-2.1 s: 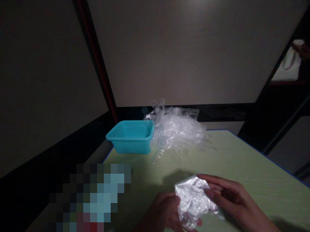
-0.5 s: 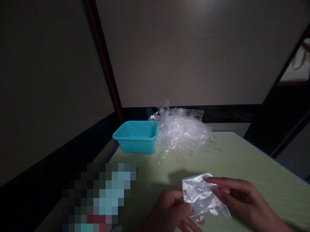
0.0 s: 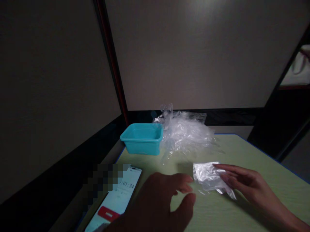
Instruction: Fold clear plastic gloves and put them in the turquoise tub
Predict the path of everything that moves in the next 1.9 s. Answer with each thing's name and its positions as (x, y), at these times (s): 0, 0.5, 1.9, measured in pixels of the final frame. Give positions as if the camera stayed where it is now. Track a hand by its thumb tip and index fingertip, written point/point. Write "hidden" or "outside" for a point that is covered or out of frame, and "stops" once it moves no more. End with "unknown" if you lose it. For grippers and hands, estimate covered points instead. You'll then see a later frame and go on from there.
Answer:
turquoise plastic tub: (142, 138) (142, 138) (169, 150)
left hand: (189, 191)/(191, 181) (143, 148)/(146, 139) (167, 172)/(174, 176)

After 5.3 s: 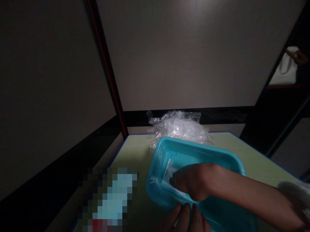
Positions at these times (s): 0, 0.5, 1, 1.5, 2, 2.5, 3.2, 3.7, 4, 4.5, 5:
folded clear plastic glove: (173, 179) (174, 179) (174, 178) (148, 151) hidden hidden hidden hidden hidden hidden hidden
turquoise plastic tub: hidden hidden hidden (152, 143) (142, 145) stops
clear plastic glove: hidden hidden hidden hidden hidden (180, 147) (200, 160) (199, 189) (199, 205) (206, 203) (195, 192)
right hand: (192, 196)/(181, 197) (196, 193)/(200, 201) (195, 180)/(189, 191) (207, 136)/(196, 139) (179, 172)/(172, 155) (190, 150)/(185, 137) (227, 158)/(225, 143) unknown

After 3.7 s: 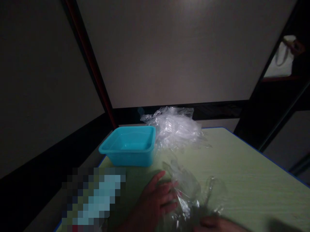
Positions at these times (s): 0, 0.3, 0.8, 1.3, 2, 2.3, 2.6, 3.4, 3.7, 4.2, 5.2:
clear plastic glove: (188, 188) (188, 204) (191, 205) (183, 192) (181, 195) (182, 197) (183, 198) (196, 203) (197, 204) (199, 205) (199, 205)
left hand: (160, 187)/(170, 167) (170, 209)/(165, 175) (175, 223)/(172, 176) (150, 186)/(162, 163) outside/(203, 228) outside outside outside/(183, 198) outside/(183, 200) outside/(183, 200) outside/(181, 198)

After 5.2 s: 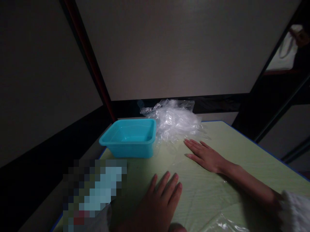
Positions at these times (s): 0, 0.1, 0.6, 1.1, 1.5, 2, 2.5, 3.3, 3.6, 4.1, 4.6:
clear plastic glove: (199, 191) (198, 192) (199, 193) (199, 194) (199, 196) (198, 193) (197, 192) (195, 194) (195, 193) (195, 191) (194, 204)
left hand: (189, 231)/(181, 186) (186, 230)/(181, 186) (186, 230)/(181, 183) (184, 231)/(181, 184) (176, 217)/(177, 176) outside/(187, 194) outside/(189, 193) (183, 220)/(181, 215) (190, 230)/(186, 209) (182, 215)/(190, 194) (171, 180)/(185, 192)
right hand: (186, 156)/(183, 143) (187, 154)/(184, 143) (179, 181)/(169, 162) (185, 156)/(180, 144) (187, 166)/(179, 148) outside/(176, 182) outside/(190, 184) (230, 226)/(221, 228) (221, 210)/(219, 221) (210, 183)/(214, 190) (210, 168)/(206, 176)

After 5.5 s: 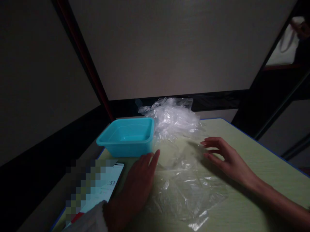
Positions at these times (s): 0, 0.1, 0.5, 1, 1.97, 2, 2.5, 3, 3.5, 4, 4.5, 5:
clear plastic glove: (184, 187) (185, 190) (184, 191) (183, 188) (195, 194) (195, 195) (196, 195) (196, 193) (196, 193) (196, 193) (194, 197) (192, 197)
left hand: (149, 172)/(157, 155) (151, 176)/(165, 163) (179, 222)/(184, 190) (176, 221)/(185, 188) (181, 217)/(186, 195) (179, 216)/(185, 193) outside/(188, 191) (171, 195)/(170, 172) (168, 187)/(167, 170) (160, 181)/(162, 165) (156, 178)/(164, 164) (157, 180)/(164, 165)
right hand: (204, 152)/(205, 145) (204, 162)/(207, 162) (203, 221)/(205, 222) (202, 183)/(196, 183) (197, 181)/(187, 175) (198, 178)/(189, 172) (191, 184)/(179, 162) (191, 163)/(185, 151) (189, 163)/(183, 149) (193, 156)/(191, 154) (205, 171)/(191, 155) (196, 174)/(184, 168)

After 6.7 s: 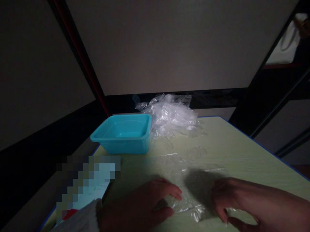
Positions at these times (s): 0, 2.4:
left hand: (169, 213)/(181, 201) outside/(203, 229)
right hand: (234, 212)/(222, 220) (190, 173)/(175, 156)

